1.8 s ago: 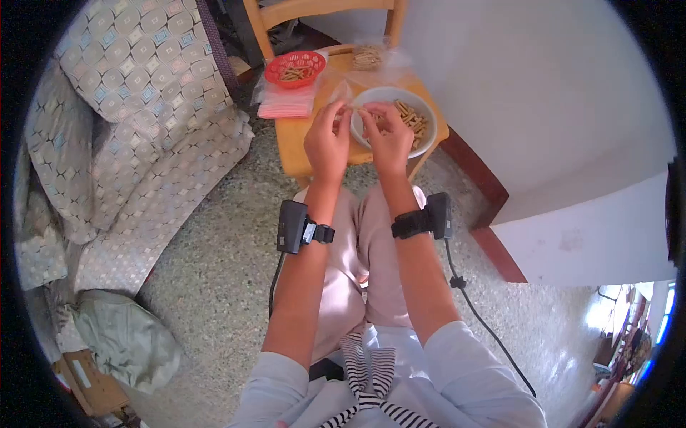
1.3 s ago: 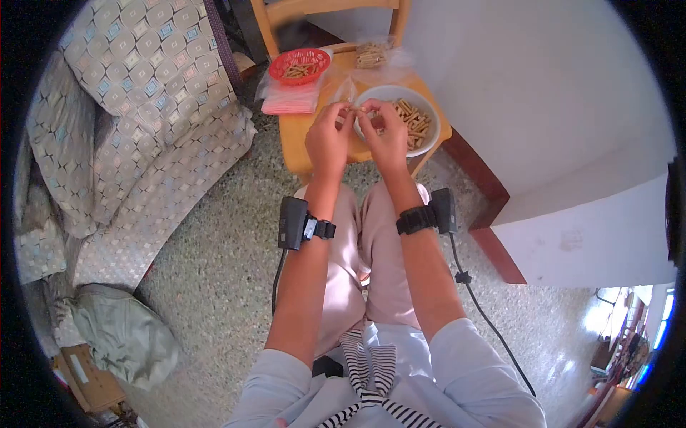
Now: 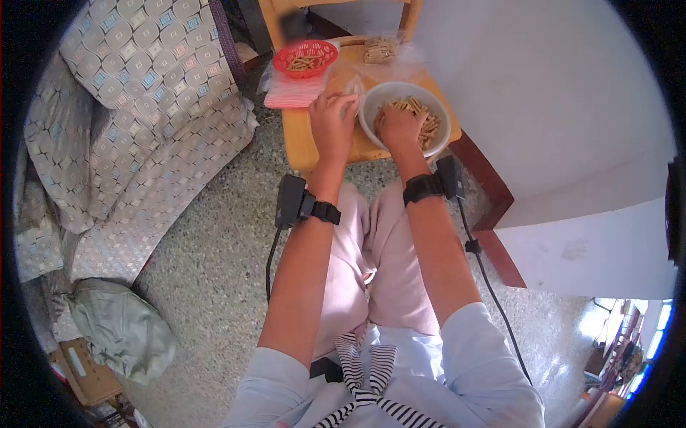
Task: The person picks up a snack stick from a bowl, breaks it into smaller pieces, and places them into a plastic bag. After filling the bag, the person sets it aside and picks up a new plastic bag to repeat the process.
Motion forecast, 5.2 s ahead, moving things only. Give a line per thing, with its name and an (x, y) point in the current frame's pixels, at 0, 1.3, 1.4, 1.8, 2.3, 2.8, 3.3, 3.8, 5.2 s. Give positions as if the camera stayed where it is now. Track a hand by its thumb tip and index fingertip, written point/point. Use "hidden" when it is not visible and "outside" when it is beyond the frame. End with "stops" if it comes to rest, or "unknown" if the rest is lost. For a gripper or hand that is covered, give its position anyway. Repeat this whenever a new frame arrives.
tan snack stick: hidden (374, 104) (374, 103) (368, 103) (366, 106) (372, 105) (360, 101) hidden hidden
left hand: (354, 106)/(353, 97) (372, 119)/(372, 102) (371, 118)/(371, 102) (367, 115)/(365, 105) (366, 119)/(363, 105) (365, 114)/(362, 105) (360, 107)/(354, 100) (356, 99)/(348, 90) (332, 99)/(335, 84)
right hand: (381, 123)/(383, 120) (379, 109)/(377, 108) (376, 110)/(377, 106) (370, 111)/(375, 105) (363, 117)/(370, 110) (374, 106)/(380, 101) (367, 117)/(366, 105) (377, 126)/(375, 119) (362, 109)/(369, 105)

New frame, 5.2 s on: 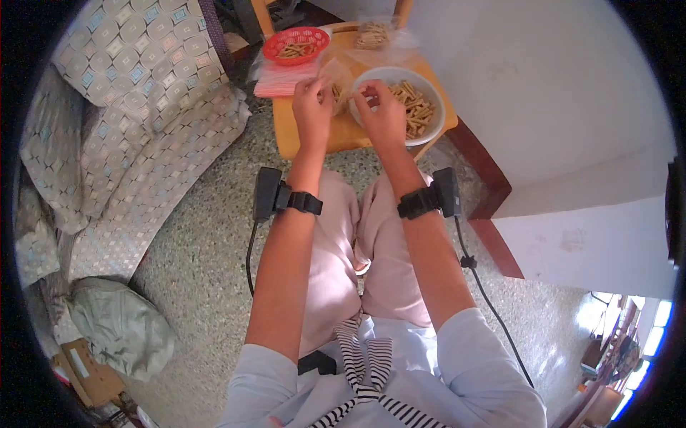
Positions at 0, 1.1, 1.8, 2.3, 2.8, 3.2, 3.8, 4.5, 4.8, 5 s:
tan snack stick: (362, 92) (351, 87) (342, 93) hidden hidden hidden hidden hidden hidden hidden
left hand: (323, 86)/(326, 71) (342, 95)/(341, 83) (341, 94)/(335, 84) (326, 89)/(323, 74) (331, 96)/(335, 87) (335, 98)/(339, 90) (338, 94)/(337, 88) (347, 96)/(341, 88) (355, 99)/(355, 84) (347, 96)/(346, 82)
right hand: (354, 95)/(362, 92) (352, 94)/(359, 85) (342, 104)/(345, 96) (375, 115)/(382, 97) (371, 113)/(381, 97) (372, 105)/(377, 104) (380, 107)/(382, 104) (371, 105)/(376, 102) (365, 89)/(368, 84) (360, 91)/(360, 84)

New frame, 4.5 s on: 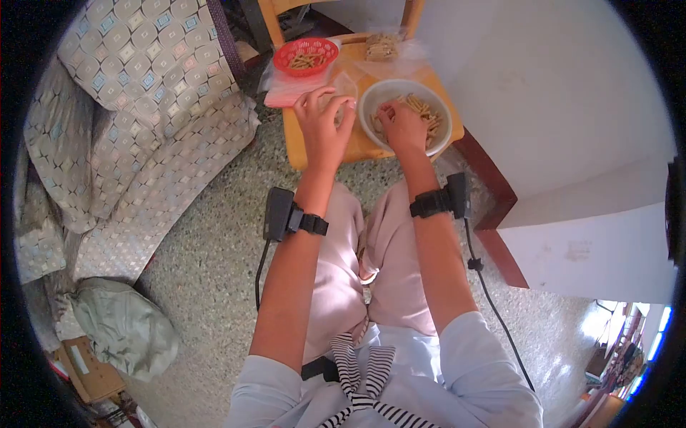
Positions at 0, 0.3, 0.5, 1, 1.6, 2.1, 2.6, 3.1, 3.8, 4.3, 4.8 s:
tan snack stick: hidden (377, 97) (370, 97) (364, 94) (365, 97) (367, 97) (335, 93) (342, 88) hidden hidden hidden
tan snack stick: hidden hidden hidden hidden hidden hidden hidden hidden (386, 98) (353, 99) (366, 94)
left hand: (355, 108)/(350, 99) (363, 110)/(363, 96) (355, 108)/(354, 93) (357, 102)/(352, 95) (363, 107)/(356, 97) (372, 103)/(365, 92) (341, 96)/(331, 92) (344, 96)/(339, 85) (347, 98)/(344, 86) (351, 106)/(348, 90) (360, 106)/(357, 99)
right hand: (379, 116)/(384, 113) (373, 100)/(375, 96) (368, 103)/(368, 95) (374, 94)/(366, 95) (374, 91)/(367, 101) (378, 90)/(366, 94) (387, 106)/(388, 95) (381, 120)/(382, 116) (379, 104)/(381, 98) (359, 105)/(368, 96) (370, 100)/(370, 86)

